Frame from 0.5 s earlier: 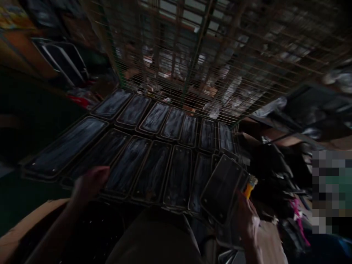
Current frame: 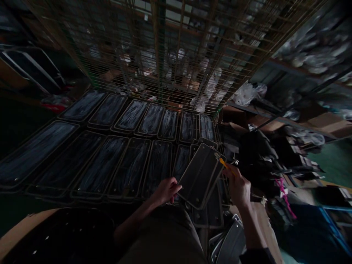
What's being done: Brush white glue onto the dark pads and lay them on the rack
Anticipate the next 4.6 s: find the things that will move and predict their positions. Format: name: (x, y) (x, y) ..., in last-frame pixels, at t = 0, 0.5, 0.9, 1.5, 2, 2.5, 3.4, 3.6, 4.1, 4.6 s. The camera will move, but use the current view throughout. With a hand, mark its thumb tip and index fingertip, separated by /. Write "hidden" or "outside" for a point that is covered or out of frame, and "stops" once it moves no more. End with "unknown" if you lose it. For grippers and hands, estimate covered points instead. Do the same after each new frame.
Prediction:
yellow-handled glue brush: (223, 163) (213, 183) (208, 201) (211, 163) (203, 187) (206, 170) (216, 151) (207, 161) (214, 180) (207, 205)
right hand: (228, 171)/(226, 165) (219, 192)/(214, 185) (221, 201)/(214, 197) (214, 170)/(212, 166) (214, 184)/(209, 182) (218, 167)/(214, 166) (220, 155)/(217, 152) (213, 166)/(210, 163) (227, 184)/(223, 181) (218, 214)/(213, 208)

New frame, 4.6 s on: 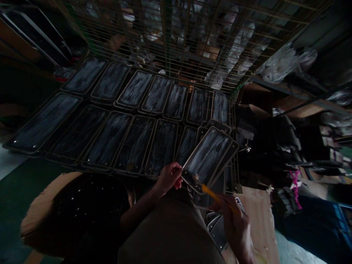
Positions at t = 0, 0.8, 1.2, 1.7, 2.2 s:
yellow-handled glue brush: (210, 193) (224, 179) (208, 180) (230, 140) (243, 154)
right hand: (221, 204)/(216, 197) (233, 192)/(230, 185) (222, 182)/(216, 179) (236, 148)/(234, 143) (244, 168)/(248, 161)

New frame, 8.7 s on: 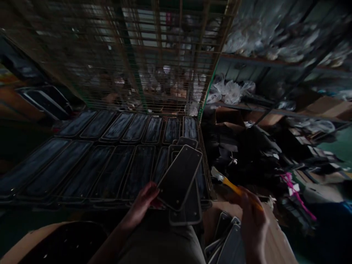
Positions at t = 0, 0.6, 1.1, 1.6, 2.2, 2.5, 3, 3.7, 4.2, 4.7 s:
yellow-handled glue brush: (232, 187) (193, 158) (182, 187) (178, 188) (178, 174) (162, 202) (183, 152) (187, 155) (191, 156) (180, 205)
dark rectangular pad: (179, 177) (172, 178) (172, 177) (170, 178) (169, 177) (169, 176) (170, 177) stops
left hand: (159, 189)/(157, 189) (157, 195)/(154, 197) (156, 195)/(154, 198) (154, 195)/(152, 199) (153, 196)/(152, 198) (151, 195)/(151, 198) (152, 194)/(152, 198) (153, 195)/(152, 198) (153, 196)/(152, 200) (154, 197)/(153, 200)
right hand: (245, 200)/(241, 191) (194, 162)/(194, 158) (185, 195)/(182, 189) (185, 189)/(183, 186) (180, 178)/(178, 174) (170, 202)/(166, 199) (185, 153)/(186, 151) (189, 157)/(189, 155) (195, 161)/(193, 158) (186, 215)/(180, 207)

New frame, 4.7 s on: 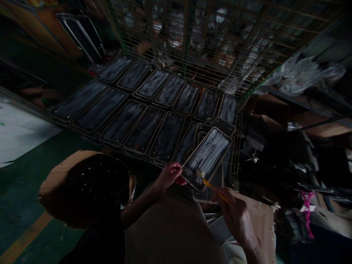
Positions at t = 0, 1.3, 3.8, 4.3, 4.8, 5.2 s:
yellow-handled glue brush: (212, 187) (227, 183) hidden (238, 155) (232, 152) (230, 146)
dark rectangular pad: (207, 158) (207, 158) (122, 117) stops
left hand: (185, 169)/(182, 170) (186, 170)/(182, 171) (98, 127)/(95, 129) (146, 149)/(145, 152) unknown
right hand: (218, 199)/(212, 189) (237, 193)/(232, 186) unknown

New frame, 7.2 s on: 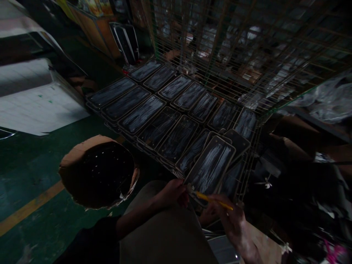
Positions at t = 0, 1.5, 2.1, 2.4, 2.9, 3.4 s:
yellow-handled glue brush: (205, 197) (224, 172) (207, 205) (229, 203) (221, 213) (235, 173)
right hand: (217, 201)/(210, 196) (226, 181)/(225, 174) (216, 218)/(211, 209) (238, 215)/(233, 209) (227, 224)/(222, 214) (242, 181)/(237, 176)

